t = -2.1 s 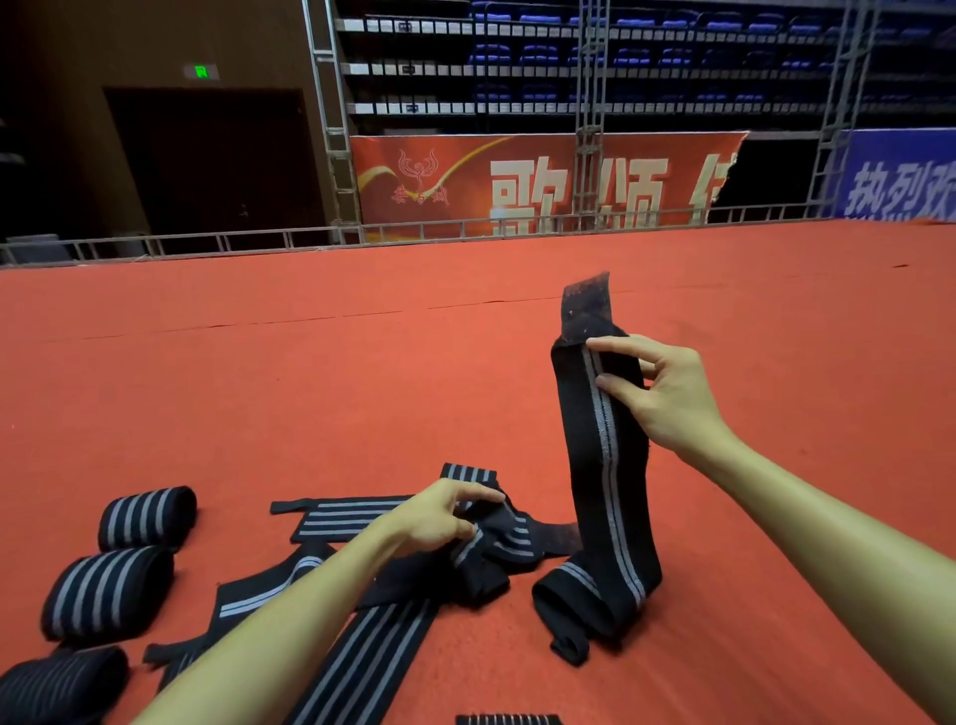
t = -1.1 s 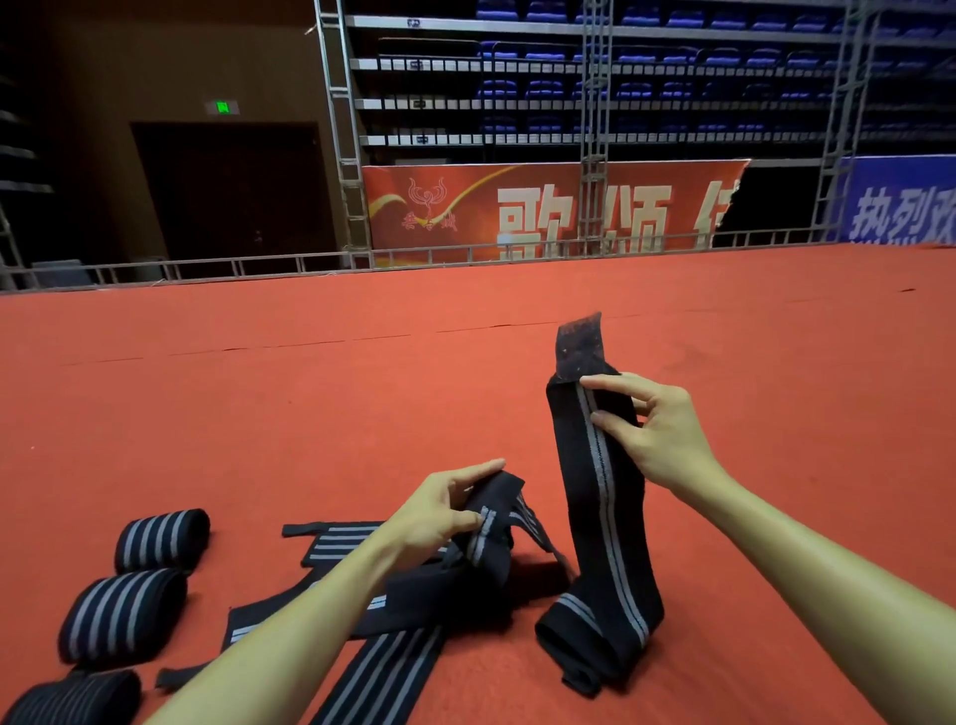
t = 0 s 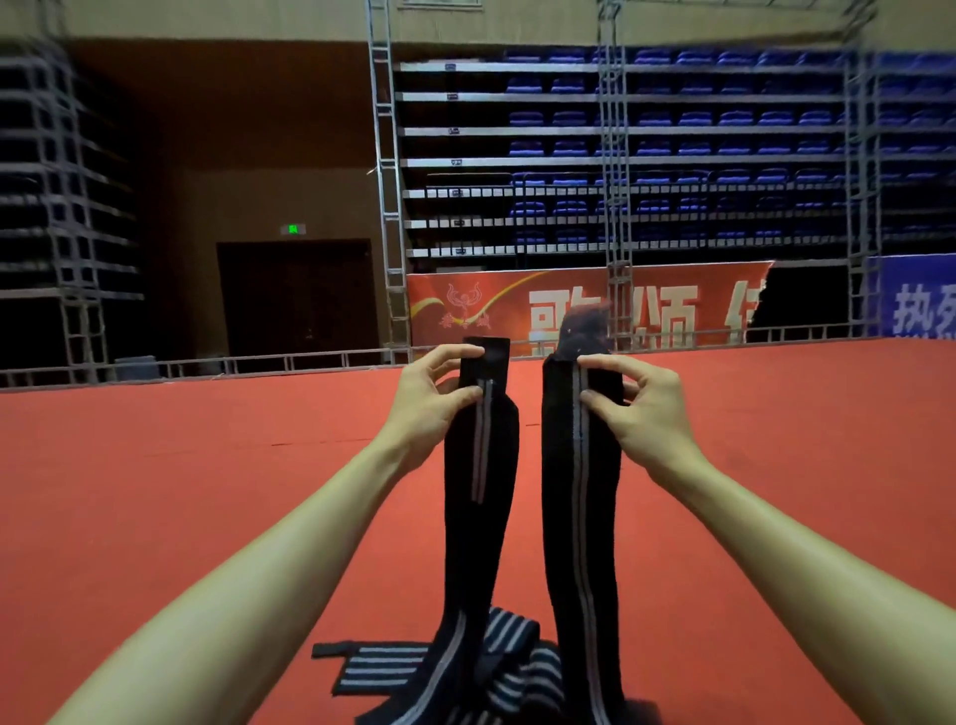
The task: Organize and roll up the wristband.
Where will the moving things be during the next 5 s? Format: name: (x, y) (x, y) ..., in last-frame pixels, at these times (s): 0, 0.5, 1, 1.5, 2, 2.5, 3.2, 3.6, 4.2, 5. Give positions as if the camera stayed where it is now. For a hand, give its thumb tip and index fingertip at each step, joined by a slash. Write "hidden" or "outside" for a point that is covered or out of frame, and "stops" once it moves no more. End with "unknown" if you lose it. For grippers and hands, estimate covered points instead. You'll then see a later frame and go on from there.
black wrist wrap with continuous double grey stripe: (580, 523) (556, 458) (536, 453) (540, 468) (541, 477) (553, 482) (551, 491) (552, 497) (556, 496) hidden
black wrist wrap with interrupted double grey stripe: (475, 546) (462, 470) (483, 465) (491, 472) (500, 480) (515, 485) (515, 494) (517, 500) (521, 499) (525, 483)
left hand: (481, 399)/(487, 358) (446, 300)/(446, 258) (459, 286)/(454, 244) (474, 295)/(469, 260) (490, 312)/(486, 277) (495, 305)/(496, 269) (499, 302)/(497, 270) (494, 292)/(494, 277) (529, 354)/(497, 246) (492, 319)/(488, 252)
right hand: (580, 397)/(575, 362) (548, 326)/(539, 305) (503, 319)/(499, 295) (521, 334)/(502, 308) (520, 295)/(515, 294) (524, 295)/(529, 293) (526, 299)/(546, 280) (526, 297)/(540, 284) (540, 273)/(553, 275) (511, 337)/(512, 290)

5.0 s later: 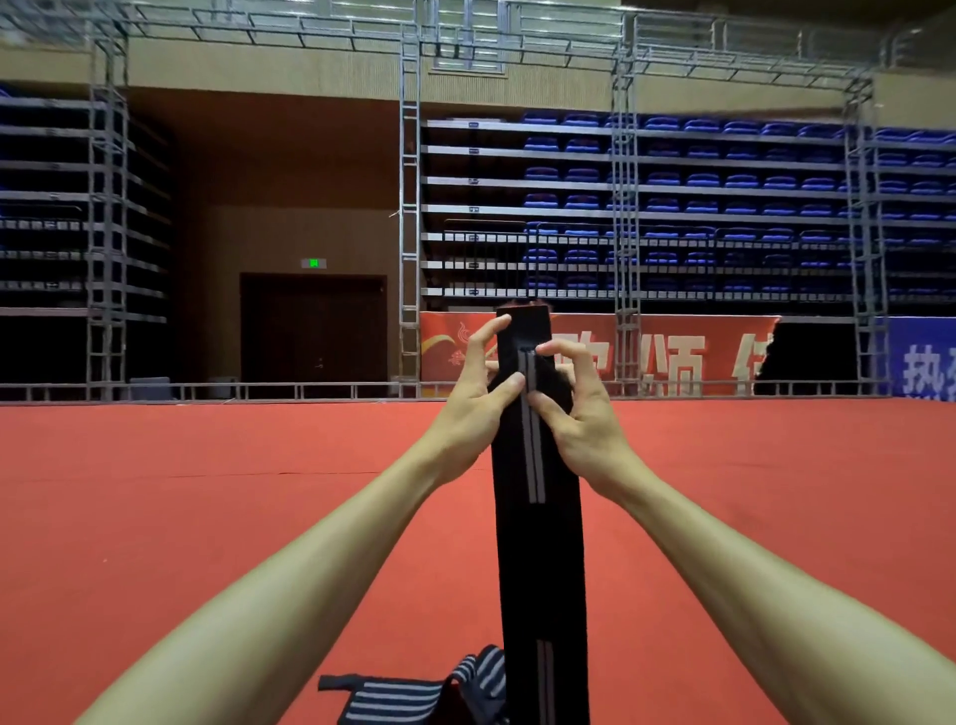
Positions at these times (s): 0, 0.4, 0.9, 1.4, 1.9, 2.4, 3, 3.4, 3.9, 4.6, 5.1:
black wrist wrap with interrupted double grey stripe: (539, 523) (530, 527) (528, 530) (525, 530) (527, 525) (528, 511) (528, 502) (514, 497) (514, 572) (529, 636) (548, 678)
left hand: (514, 374)/(515, 317) (514, 392)/(515, 334) (528, 393)/(509, 326) (524, 456)/(513, 365) (540, 505)/(522, 411) (544, 581)/(518, 467) (526, 635)/(527, 530) (511, 667)/(509, 555) outside/(522, 637) (513, 709)/(517, 699) (511, 554)/(509, 556)
right hand: (531, 391)/(534, 350) (524, 384)/(518, 357) (517, 384)/(511, 327) (513, 375)/(521, 313) (522, 371)/(524, 304) (517, 358)/(524, 290) (518, 346)/(527, 278) (524, 341)/(537, 273) (513, 432)/(528, 373) (520, 528)/(525, 477) (533, 569)/(532, 531)

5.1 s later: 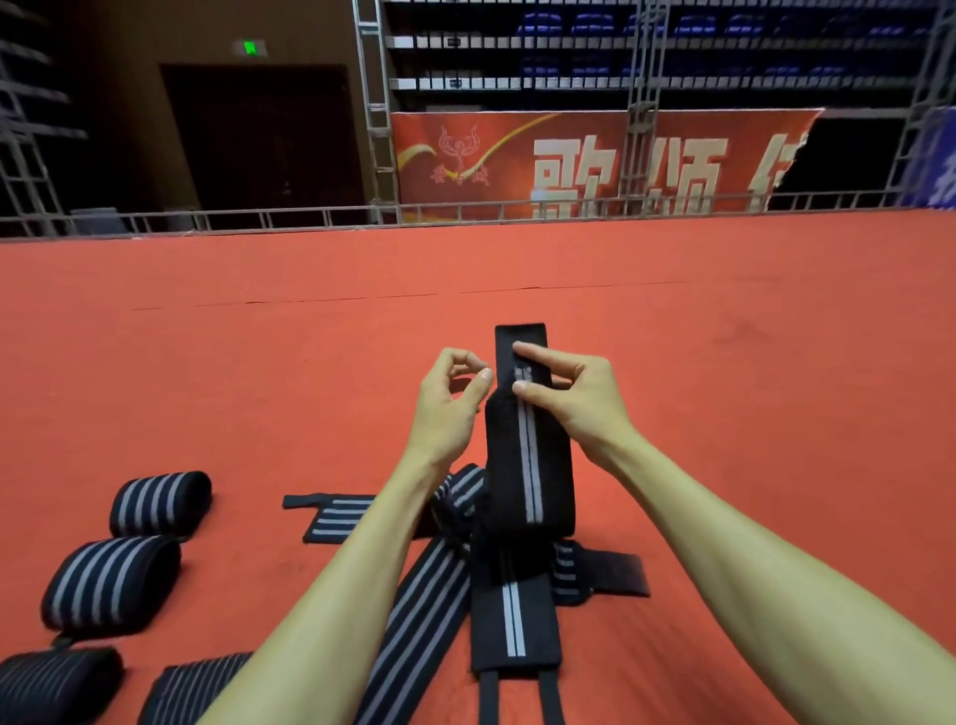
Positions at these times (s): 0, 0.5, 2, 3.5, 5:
left hand: (486, 369)/(482, 372) (498, 391)/(502, 378) (494, 399)/(498, 391) (504, 395)/(506, 386) (502, 393)/(506, 383)
right hand: (513, 386)/(513, 341) (522, 389)/(519, 369) (508, 395)/(510, 384) (513, 393)/(514, 386) (510, 393)/(511, 375)

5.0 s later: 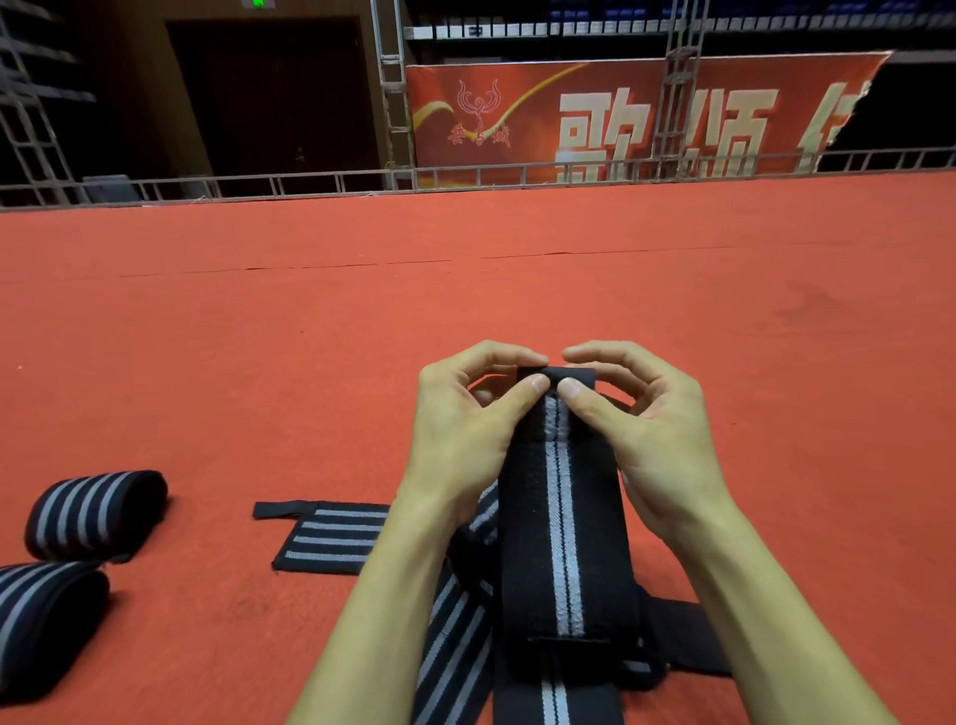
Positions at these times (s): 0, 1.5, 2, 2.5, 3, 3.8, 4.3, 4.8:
black wrist wrap with interrupted double grey stripe: (563, 546) (558, 539) (560, 533) (552, 530) (561, 504) (564, 487) (563, 473) (572, 459)
left hand: (546, 381)/(553, 367) (552, 389)/(563, 371) (566, 365)/(561, 375) (559, 374)/(567, 371) (561, 395)/(558, 340) (554, 409)/(544, 319) (545, 399)/(548, 343) (574, 413)/(567, 349)
right hand: (560, 383)/(563, 355) (561, 382)/(570, 368) (565, 390)/(576, 371) (548, 395)/(569, 369) (564, 377)/(563, 340) (562, 397)/(571, 317) (592, 355)/(557, 351) (593, 361)/(590, 336)

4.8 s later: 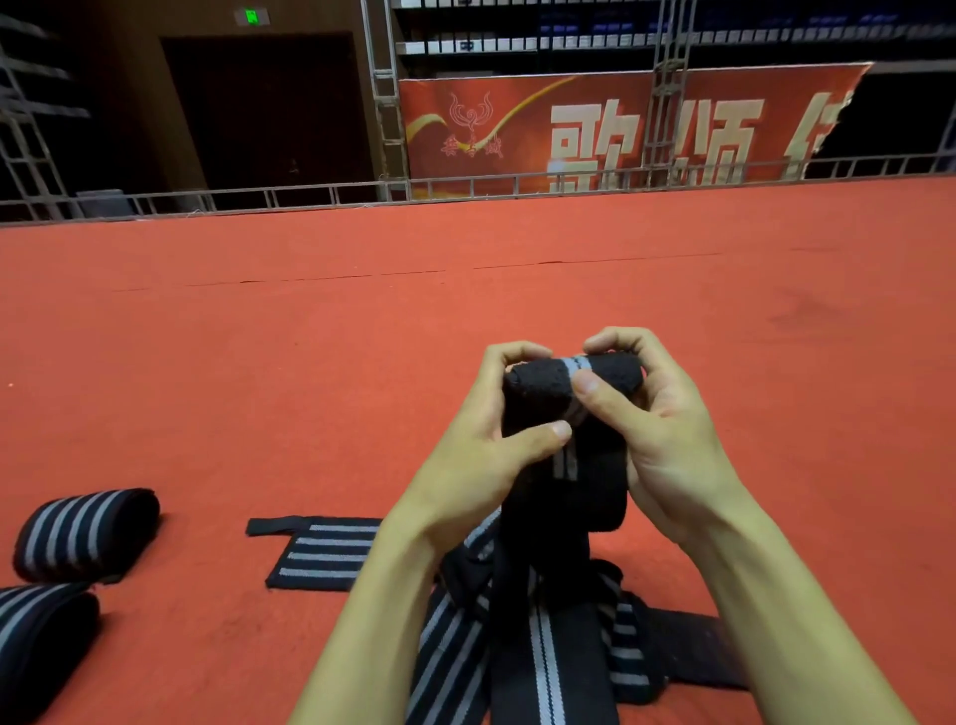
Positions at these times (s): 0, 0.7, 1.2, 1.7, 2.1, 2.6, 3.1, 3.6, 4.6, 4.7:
black wrist wrap with interrupted double grey stripe: (565, 471) (550, 461) (554, 464) (553, 463) (557, 459) (572, 457) (568, 455) (563, 448) (552, 443) (550, 440)
left hand: (566, 424)/(558, 361) (531, 370)/(518, 325) (544, 380)/(538, 357) (536, 406)/(535, 356) (527, 402)/(543, 356) (560, 424)/(558, 368) (565, 419)/(556, 358) (548, 366)/(543, 344) (550, 431)/(529, 337) (541, 428)/(529, 335)
right hand: (583, 374)/(581, 348) (555, 393)/(554, 352) (546, 402)/(561, 354) (547, 402)/(561, 354) (590, 360)/(546, 365) (574, 383)/(577, 354) (579, 355)/(566, 343) (547, 398)/(571, 344) (544, 395)/(566, 331) (551, 387)/(565, 323)

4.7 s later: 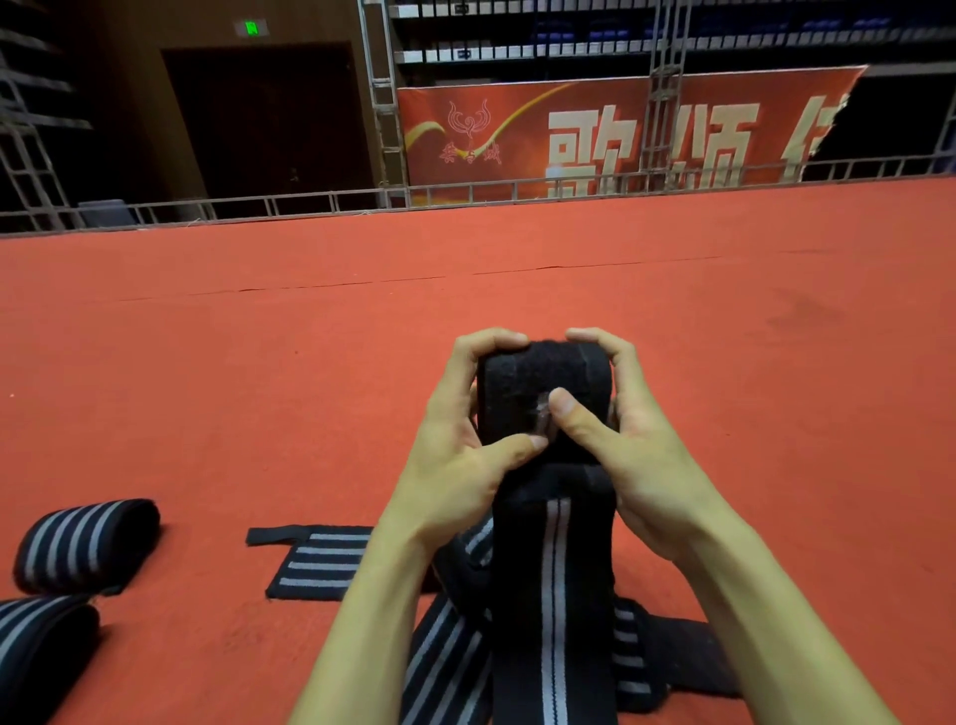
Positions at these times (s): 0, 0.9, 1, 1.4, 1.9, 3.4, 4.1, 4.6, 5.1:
black wrist wrap with interrupted double grey stripe: (548, 448) (556, 447) (553, 439) (551, 441) (552, 447) (555, 432) (563, 417) stops
left hand: (540, 436)/(527, 344) (555, 369)/(546, 347) (557, 386)/(537, 333) (535, 362)/(531, 352) (545, 399)/(532, 353) (556, 415)/(538, 348) (554, 433)/(520, 338) (535, 393)/(542, 388) (551, 417)/(536, 380)
right hand: (548, 395)/(562, 331) (549, 405)/(566, 353) (558, 379)/(564, 344) (537, 426)/(551, 357) (544, 424)/(558, 353) (556, 416)/(567, 353) (553, 412)/(582, 337) (559, 458)/(577, 357) (567, 450)/(570, 369)

